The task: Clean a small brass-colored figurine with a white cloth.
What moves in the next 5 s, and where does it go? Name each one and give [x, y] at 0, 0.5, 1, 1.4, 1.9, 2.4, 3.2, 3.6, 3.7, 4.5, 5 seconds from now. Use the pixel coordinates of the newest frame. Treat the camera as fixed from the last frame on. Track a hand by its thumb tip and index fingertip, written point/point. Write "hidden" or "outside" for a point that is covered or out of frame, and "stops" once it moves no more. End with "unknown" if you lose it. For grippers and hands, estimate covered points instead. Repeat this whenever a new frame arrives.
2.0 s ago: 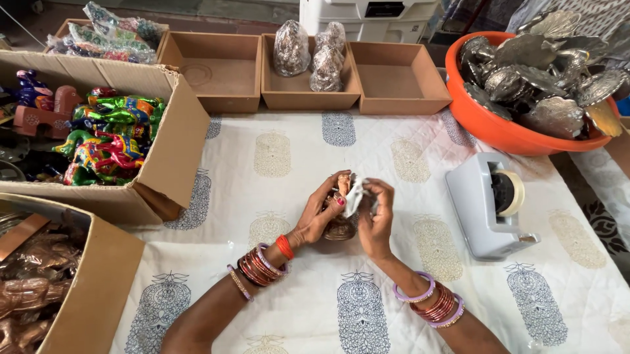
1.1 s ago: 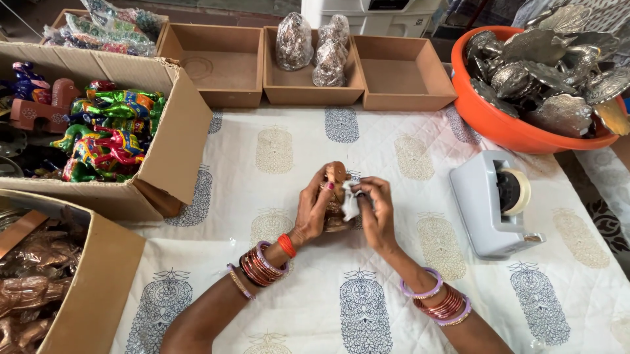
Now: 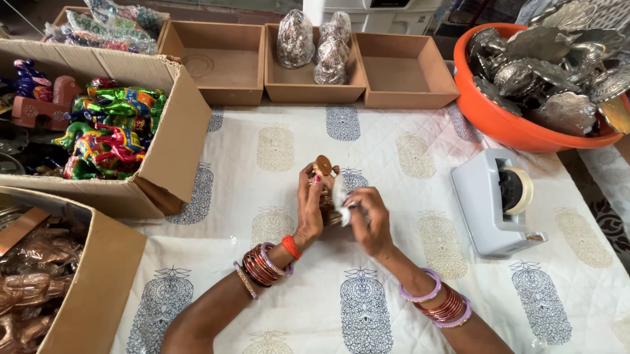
white cloth: [341, 199] [335, 207] [334, 203] [348, 203] [351, 203] [349, 203] [336, 197] [352, 200] [341, 197] [352, 192] [353, 191]
right hand: [352, 211]/[346, 207] [346, 216]/[343, 213] [340, 222]/[339, 215] [351, 201]/[348, 202] [354, 198]/[349, 201] [353, 199]/[349, 202] [344, 209]/[341, 205] [358, 195]/[353, 194] [346, 205]/[343, 200] [338, 213]/[335, 206] [341, 214]/[339, 208]

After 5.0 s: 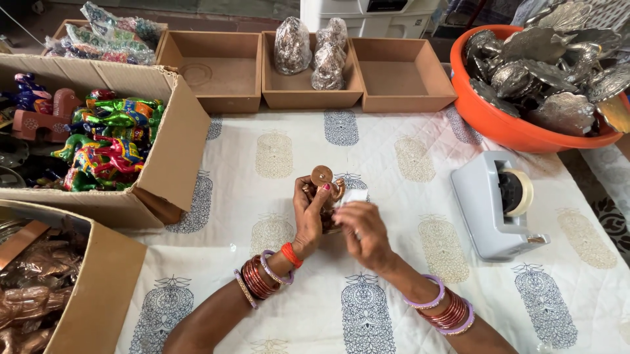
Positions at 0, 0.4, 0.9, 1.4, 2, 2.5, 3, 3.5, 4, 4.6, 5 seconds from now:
small brass-colored figurine: [327, 200] [326, 199] [326, 196] [323, 194] [319, 196] [321, 199] [318, 199] [330, 209] [327, 208] [333, 217] [332, 205]
white cloth: [352, 198] [350, 202] [345, 202] [335, 208] [337, 209] [347, 199] [334, 204] [350, 201] [342, 199] [344, 202] [347, 232]
left hand: [325, 185]/[319, 180] [321, 182]/[314, 178] [325, 181]/[316, 181] [321, 183]/[316, 181] [328, 185]/[315, 175] [327, 185]/[307, 174] [330, 185]/[316, 183] [337, 195]/[320, 182] [326, 186]/[317, 180] [318, 181]/[329, 184] [318, 186]/[322, 188]
right hand: [340, 221]/[338, 215] [349, 209]/[348, 204] [340, 217]/[341, 214] [338, 227]/[337, 222] [338, 228]/[340, 224] [343, 224]/[345, 221] [337, 224]/[338, 219] [349, 207]/[352, 200] [344, 206]/[341, 197] [349, 210]/[349, 200] [351, 214]/[352, 206]

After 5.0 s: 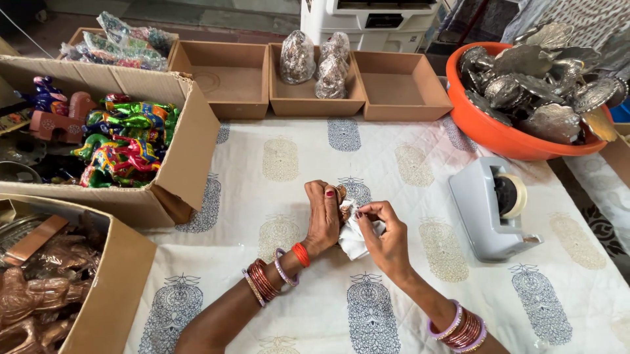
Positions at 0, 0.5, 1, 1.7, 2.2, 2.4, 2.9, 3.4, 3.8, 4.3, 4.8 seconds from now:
white cloth: [355, 234] [350, 228] [347, 221] [349, 217] [352, 212] [353, 229] [358, 214] [348, 210] [357, 216] [353, 220] [358, 217]
left hand: [327, 190]/[330, 192] [326, 191]/[333, 194] [327, 191]/[331, 194] [326, 190]/[332, 193] [328, 191]/[334, 195] [323, 188]/[328, 194] [346, 193]/[329, 192] [341, 189]/[326, 191] [340, 194]/[327, 197] [330, 187]/[320, 193] [334, 181]/[320, 186]
right hand: [359, 216]/[360, 209] [356, 213]/[355, 208] [353, 203]/[355, 197] [356, 215]/[361, 208] [355, 198]/[359, 191] [358, 228]/[360, 221] [351, 231]/[353, 216] [350, 237]/[343, 230] [363, 228]/[356, 220] stops

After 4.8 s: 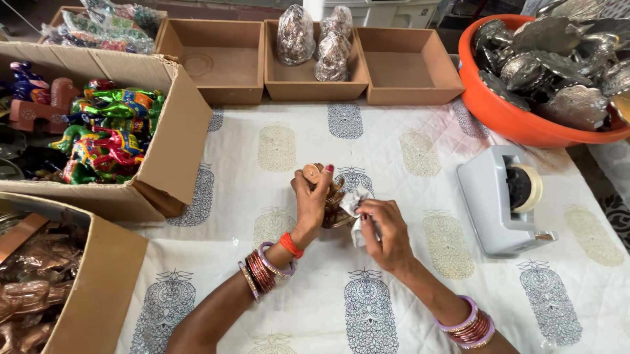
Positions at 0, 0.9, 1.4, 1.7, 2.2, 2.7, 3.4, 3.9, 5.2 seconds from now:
white cloth: [356, 208] [354, 207] [351, 221] [333, 220] [337, 218] [342, 201] [337, 207] [342, 218] [338, 207]
left hand: [332, 170]/[318, 174] [317, 178]/[313, 172] [305, 175]/[309, 158] [305, 174]/[304, 164] [323, 171]/[323, 169] [313, 171]/[330, 172] [315, 175]/[339, 176] [312, 174]/[341, 178] [322, 174]/[342, 184]
right hand: [360, 224]/[357, 215] [360, 224]/[357, 217] [358, 219]/[353, 212] [347, 237]/[341, 230] [344, 237]/[338, 228] [346, 227]/[335, 221] [344, 210]/[339, 199] [349, 222]/[345, 211] [353, 222]/[346, 217]

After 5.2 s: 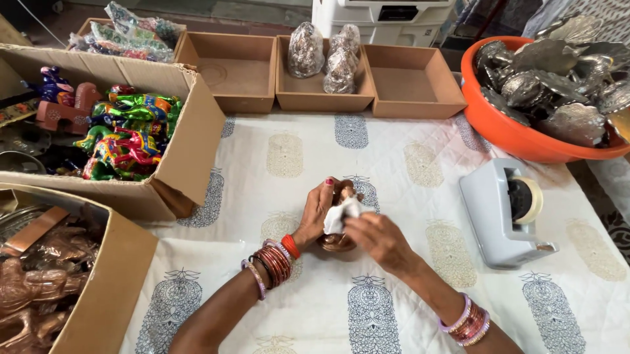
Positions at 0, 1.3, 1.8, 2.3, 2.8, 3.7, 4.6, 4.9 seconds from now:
white cloth: [344, 213] [353, 224] [355, 212] [355, 213] [357, 220] [362, 219] [366, 215] [360, 218]
left hand: [328, 181]/[347, 192] [327, 182]/[347, 192] [328, 180]/[342, 198] [312, 174]/[326, 184] [320, 176]/[330, 199] [320, 178]/[330, 200] [338, 188]/[327, 181] [339, 189]/[328, 181]
right hand: [358, 229]/[350, 223] [357, 243]/[348, 224] [361, 213]/[356, 199] [361, 216]/[357, 206] [363, 233]/[356, 228] [366, 229]/[361, 224] [368, 229]/[363, 224] [366, 239]/[359, 238]

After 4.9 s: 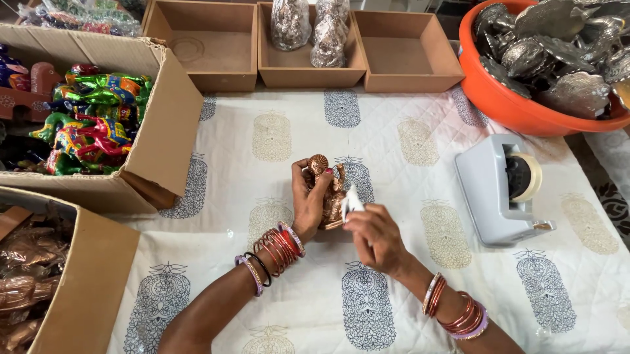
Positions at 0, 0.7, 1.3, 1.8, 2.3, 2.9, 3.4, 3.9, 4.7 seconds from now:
small brass-colored figurine: [330, 195] [337, 206] [338, 203] [341, 204] [336, 198] [336, 202] [336, 195] [337, 194] [332, 202]
white cloth: [351, 204] [360, 198] [355, 197] [359, 205] [354, 210] [359, 217] [343, 214] [340, 218] [346, 208]
left hand: [328, 172]/[317, 165] [333, 176]/[333, 167] [328, 169]/[335, 166] [333, 173]/[337, 170] [337, 172]/[330, 166] [330, 173]/[331, 162] [329, 173]/[331, 162] [331, 174]/[333, 162] [321, 170]/[335, 159]
right hand: [358, 225]/[351, 224] [367, 215]/[362, 200] [365, 208]/[357, 187] [370, 221]/[362, 197] [361, 219]/[352, 208] [364, 214]/[356, 206] [357, 230]/[342, 229] [352, 238]/[335, 238] [361, 224]/[349, 217]

